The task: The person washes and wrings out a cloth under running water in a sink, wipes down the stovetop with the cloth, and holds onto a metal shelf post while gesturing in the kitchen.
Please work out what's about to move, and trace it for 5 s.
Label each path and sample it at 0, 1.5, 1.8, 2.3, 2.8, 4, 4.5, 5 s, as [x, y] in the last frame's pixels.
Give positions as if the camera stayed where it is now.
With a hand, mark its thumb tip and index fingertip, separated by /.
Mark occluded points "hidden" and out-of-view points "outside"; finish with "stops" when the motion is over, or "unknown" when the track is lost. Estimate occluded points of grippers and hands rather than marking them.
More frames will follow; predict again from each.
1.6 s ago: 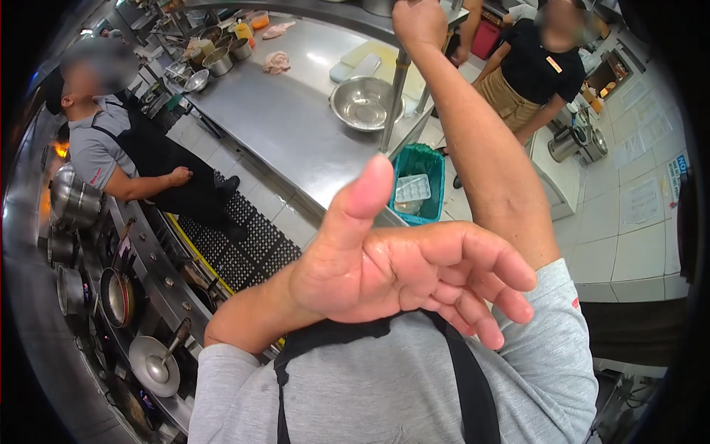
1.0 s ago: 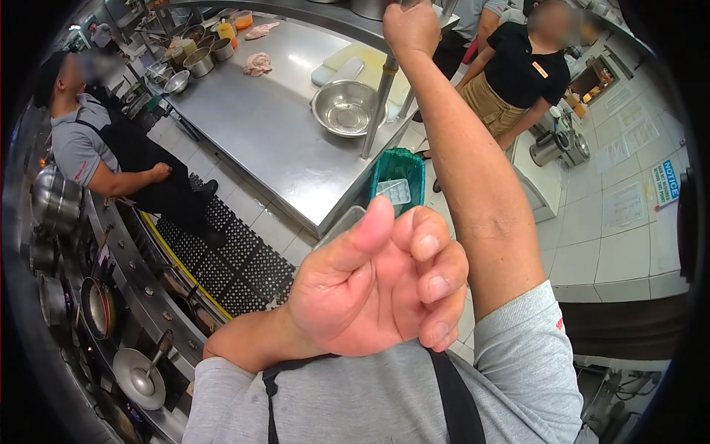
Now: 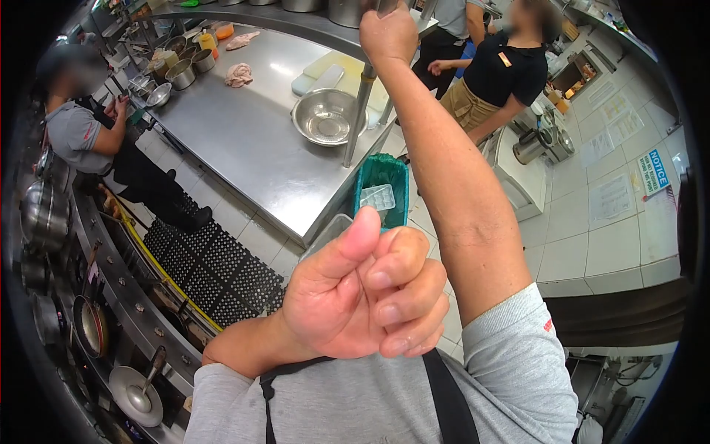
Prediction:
left hand: [366, 205]/[369, 283] [387, 216]/[394, 260] [382, 210]/[394, 260] unknown

